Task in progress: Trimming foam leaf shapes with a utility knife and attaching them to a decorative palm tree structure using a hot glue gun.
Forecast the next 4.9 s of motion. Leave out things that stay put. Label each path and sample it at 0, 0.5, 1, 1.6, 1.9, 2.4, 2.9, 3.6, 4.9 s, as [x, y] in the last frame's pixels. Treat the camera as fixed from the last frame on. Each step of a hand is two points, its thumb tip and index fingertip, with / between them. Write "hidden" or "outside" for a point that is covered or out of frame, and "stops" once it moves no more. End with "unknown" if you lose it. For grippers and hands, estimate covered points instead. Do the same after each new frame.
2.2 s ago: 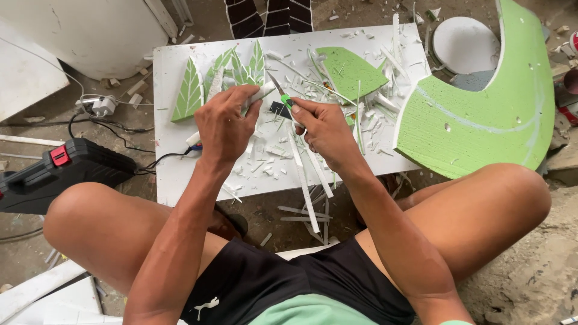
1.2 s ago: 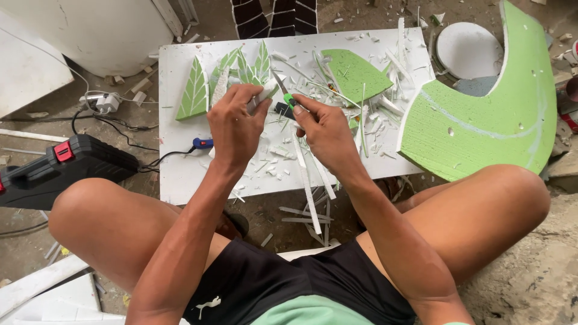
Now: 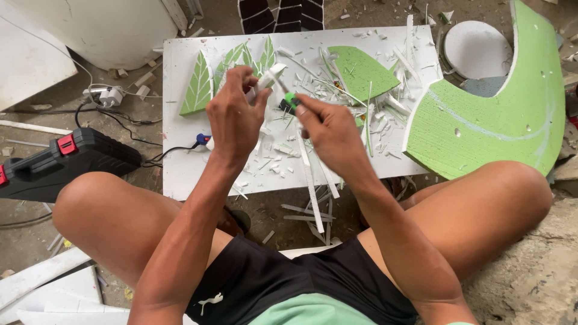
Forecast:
green utility knife: [290, 98] [305, 96] [304, 101] [316, 92] [321, 86] [285, 98] [273, 102] [273, 103] [284, 96]
carved green foam leaf: [259, 86] [279, 122] [280, 116] [283, 104] [253, 59] [207, 38] [210, 40] [208, 33] [195, 34]
left hand: [268, 89]/[250, 72] [273, 91]/[259, 77] [249, 87]/[255, 91] [273, 110]/[280, 86] [290, 93]/[275, 98] [247, 72]/[248, 75] [253, 76]/[249, 74] [251, 75]/[248, 71] [246, 65]/[245, 67]
right hand: [299, 110]/[290, 97] [283, 110]/[294, 112] [288, 115]/[298, 116] [299, 109]/[308, 100] [304, 97]/[310, 96] [290, 110]/[287, 99] [280, 117]/[277, 96] [283, 118]/[277, 96] [293, 119]/[290, 91]

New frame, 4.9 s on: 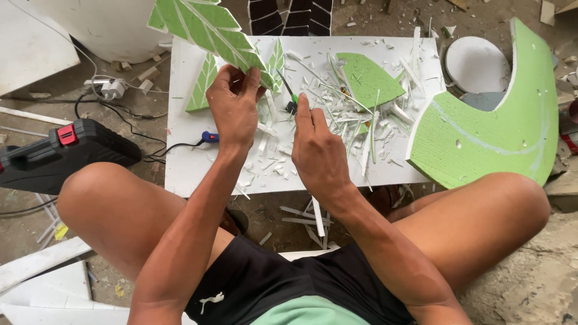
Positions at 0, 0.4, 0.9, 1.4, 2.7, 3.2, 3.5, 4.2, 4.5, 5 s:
green utility knife: [294, 97] [280, 98] [279, 99] [279, 103] [378, 72] [364, 73] [347, 75] [346, 75] [341, 76] [325, 87]
carved green foam leaf: [210, 32] [210, 30] [209, 32] [204, 31] [352, 41] [339, 39] [318, 51] [314, 51] [308, 56] [266, 66]
left hand: [258, 65]/[256, 67] [257, 67]/[253, 67] [259, 68]/[255, 68] [257, 67]/[255, 69] [309, 117]/[307, 115] [283, 102]/[289, 115] [310, 126]/[314, 120] [295, 110]/[297, 109] [276, 95]/[279, 98] [273, 94]/[270, 92]
right hand: [302, 121]/[300, 94] [292, 121]/[285, 91] [292, 123]/[284, 92] [289, 133]/[289, 100] [351, 76]/[361, 79] [343, 83]/[348, 81] [327, 92]/[332, 86] [327, 89]/[332, 86] [322, 93]/[327, 88] [304, 105]/[315, 98]

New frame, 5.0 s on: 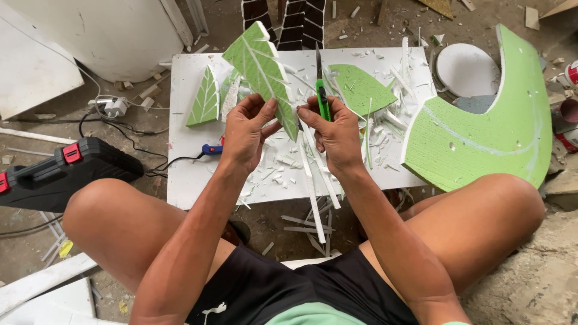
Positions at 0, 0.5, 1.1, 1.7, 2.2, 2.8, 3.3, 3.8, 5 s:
green utility knife: [322, 92] [335, 90] [333, 88] [369, 76] [411, 96] [339, 108] [287, 103] [288, 98] outside
carved green foam leaf: [265, 74] [252, 86] [264, 82] [312, 119] [206, 76] [238, 95] stops
large curved green foam sheet: [495, 134] [495, 134] [495, 134] [495, 134] [495, 134] [495, 134] [495, 134] [495, 134] [506, 143]
left hand: [272, 100]/[270, 99] [273, 104]/[264, 99] [248, 90]/[246, 90] [288, 134]/[287, 119] [202, 100]/[195, 98] [209, 95]/[185, 83] [143, 79]/[126, 71] [148, 72]/[137, 61] [420, 124]/[403, 138]
right hand: [302, 109]/[312, 103] [323, 100]/[323, 101] [318, 99]/[321, 100] [357, 88]/[360, 88] [403, 92]/[397, 116] [319, 118]/[326, 121] [282, 116]/[289, 117] [279, 110]/[285, 115] outside

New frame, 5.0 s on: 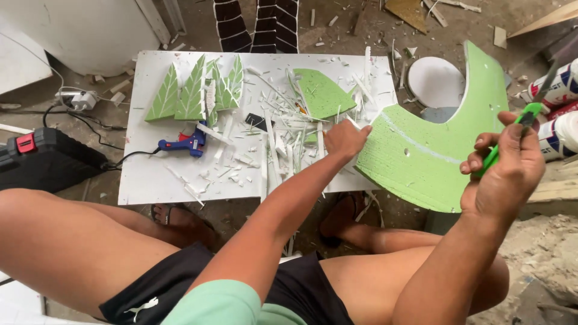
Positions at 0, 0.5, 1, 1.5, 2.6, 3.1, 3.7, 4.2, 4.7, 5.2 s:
green utility knife: [526, 117] [519, 123] [486, 113] [447, 100] [365, 131] [343, 144] [334, 142] stops
large curved green foam sheet: [447, 147] [451, 152] [502, 161] [477, 161] [457, 153] stops
left hand: [369, 128]/[354, 142] [389, 158]/[381, 153] [403, 148]/[399, 140] [345, 143]/[350, 128] [352, 170]/[350, 159] [139, 118]/[137, 108] [115, 108]/[105, 103] [126, 107]/[116, 100] [195, 153]/[179, 146] [288, 172]/[259, 154]
right hand: [517, 123]/[504, 117] [513, 126]/[500, 118] [476, 120]/[467, 114] [439, 110]/[429, 105] [365, 133]/[370, 127] [348, 136]/[355, 132] [329, 129]/[333, 132] [317, 69]/[323, 61] [307, 102]/[325, 77] [314, 125]/[315, 102]

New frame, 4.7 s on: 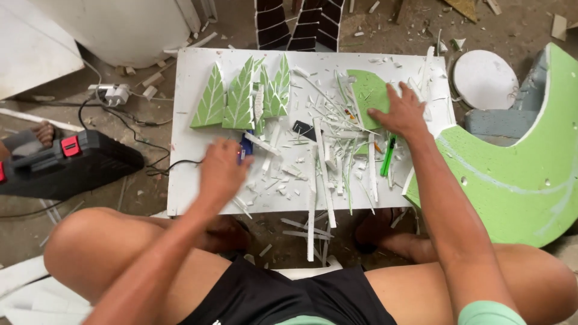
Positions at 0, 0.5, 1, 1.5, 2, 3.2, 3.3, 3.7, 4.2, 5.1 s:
small green foam offcut: [371, 97] [387, 99] [421, 67] [419, 88] [379, 100] [275, 178] [280, 179] [280, 179] [297, 185] [285, 180]
small flat black rectangle: [306, 130] [306, 130] [306, 130] [306, 130] [306, 130] [243, 163] [239, 163] [273, 163] [289, 171] [260, 153]
orange pencil: [351, 116] [351, 116] [351, 116] [351, 116] [351, 116] [351, 116] [351, 116] [357, 124] [393, 114] [378, 126]
pile of foam scraps: [339, 149] [352, 159] [380, 164] [406, 174] [398, 197] [398, 197] [398, 197] [398, 197] [388, 169] [387, 160]
left hand: [251, 160]/[236, 151] [341, 185]/[311, 162] [349, 165]/[320, 142] [372, 174]/[361, 151] [287, 167]/[296, 165] [235, 171]/[234, 167] [235, 169]/[230, 167] [266, 165]/[267, 158] [278, 173]/[285, 159] [266, 157]/[263, 166]
right hand: [367, 111]/[388, 85] [368, 135]/[373, 110] [463, 85]/[455, 77] [462, 103]/[457, 101] [417, 105]/[413, 102] [281, 138]/[293, 140] [282, 131]/[286, 125] [364, 136]/[368, 132] [400, 128]/[402, 123] [365, 138]/[360, 127]

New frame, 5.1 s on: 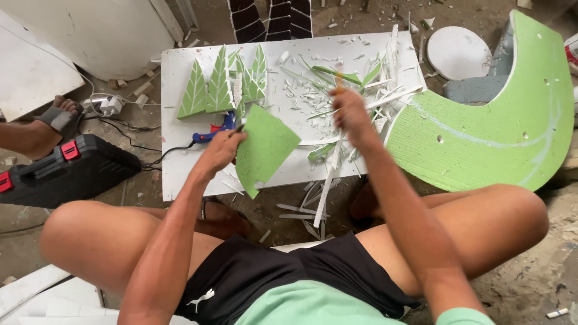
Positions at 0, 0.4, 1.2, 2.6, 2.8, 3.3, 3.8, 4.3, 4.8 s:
green utility knife: hidden hidden [408, 112] [456, 58] [409, 84] [396, 106] [458, 74] [402, 95] [407, 84]
small green foam offcut: [263, 147] [273, 150] [286, 149] stops
small flat black rectangle: [238, 129] [256, 132] [267, 141] stops
orange pencil: [339, 81] [271, 156] stops
pile of foam scraps: [348, 117] [348, 117] [364, 104] [400, 114] [396, 116] [411, 99] [403, 91] [397, 95] [397, 95]
left hand: [246, 136]/[245, 146] [265, 142]/[245, 118] [337, 158]/[340, 133] [352, 105]/[352, 92] [331, 145]/[336, 131] [321, 76]/[308, 56] [378, 66]/[380, 69] [344, 88]/[337, 75] unknown
right hand: [334, 102]/[329, 94] [290, 133]/[287, 122] [408, 125]/[425, 110] [448, 73]/[453, 67] [404, 98]/[405, 96] [394, 120]/[397, 111] [439, 88]/[440, 87] [388, 102]/[388, 102] [393, 93]/[390, 91]

